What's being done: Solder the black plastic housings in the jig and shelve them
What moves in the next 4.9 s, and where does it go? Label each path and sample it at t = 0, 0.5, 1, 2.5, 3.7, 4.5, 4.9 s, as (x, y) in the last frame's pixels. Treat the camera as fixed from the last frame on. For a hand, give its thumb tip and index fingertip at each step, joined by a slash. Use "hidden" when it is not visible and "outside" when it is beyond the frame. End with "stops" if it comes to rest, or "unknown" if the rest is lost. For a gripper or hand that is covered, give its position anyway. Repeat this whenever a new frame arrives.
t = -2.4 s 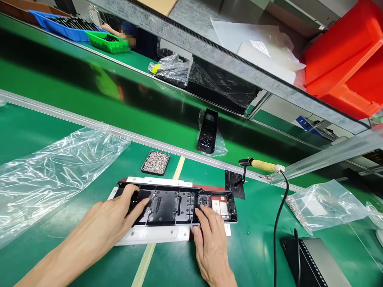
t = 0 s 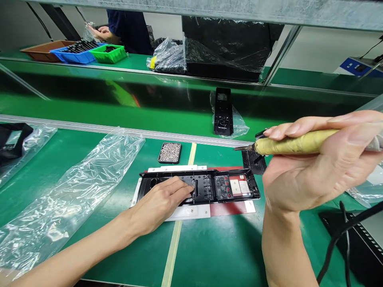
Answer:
yellow-handled soldering iron: (299, 144) (235, 152) (226, 153) (183, 177) (170, 181) (179, 186) (182, 185)
left hand: (184, 198)/(195, 192) (183, 201)/(195, 193) (185, 202)/(195, 194) (164, 188)/(170, 180) (160, 186)/(164, 177) (163, 148)/(168, 151) (174, 149)/(176, 152)
right hand: (353, 122)/(343, 124) (271, 122)/(259, 135) (259, 120)/(249, 137) (199, 148)/(202, 175) (185, 156)/(188, 180) (190, 164)/(187, 186) (191, 172)/(185, 189)

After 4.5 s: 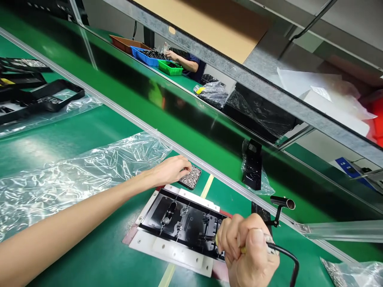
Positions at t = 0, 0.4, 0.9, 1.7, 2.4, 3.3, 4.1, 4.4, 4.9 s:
yellow-handled soldering iron: (238, 246) (238, 246) (238, 241) (235, 239) (234, 239) (235, 241) (238, 243) (236, 243) (234, 242)
left hand: (189, 170)/(190, 173) (195, 173)/(194, 177) (193, 175)/(194, 178) (207, 216)/(202, 222) (200, 217)/(200, 222) (203, 208)/(209, 213) (189, 193)/(196, 189) (189, 198)/(196, 195) (189, 198)/(195, 195)
right hand: (251, 225)/(240, 246) (248, 233)/(237, 250) (249, 223)/(239, 245) (254, 221)/(245, 244) (252, 225)/(244, 248) (251, 220)/(242, 243) (252, 223)/(247, 247) (253, 225)/(248, 250) (255, 224)/(246, 249)

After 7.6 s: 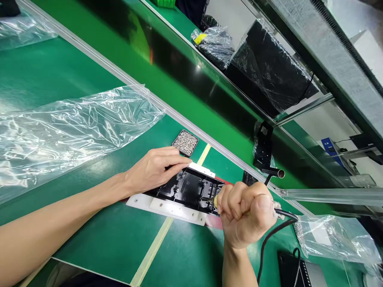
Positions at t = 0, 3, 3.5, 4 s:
yellow-handled soldering iron: (239, 205) (254, 205) (254, 208) (255, 213)
left hand: (185, 165)/(193, 162) (305, 252)/(279, 223) (313, 263)/(258, 219) (292, 219)/(255, 216)

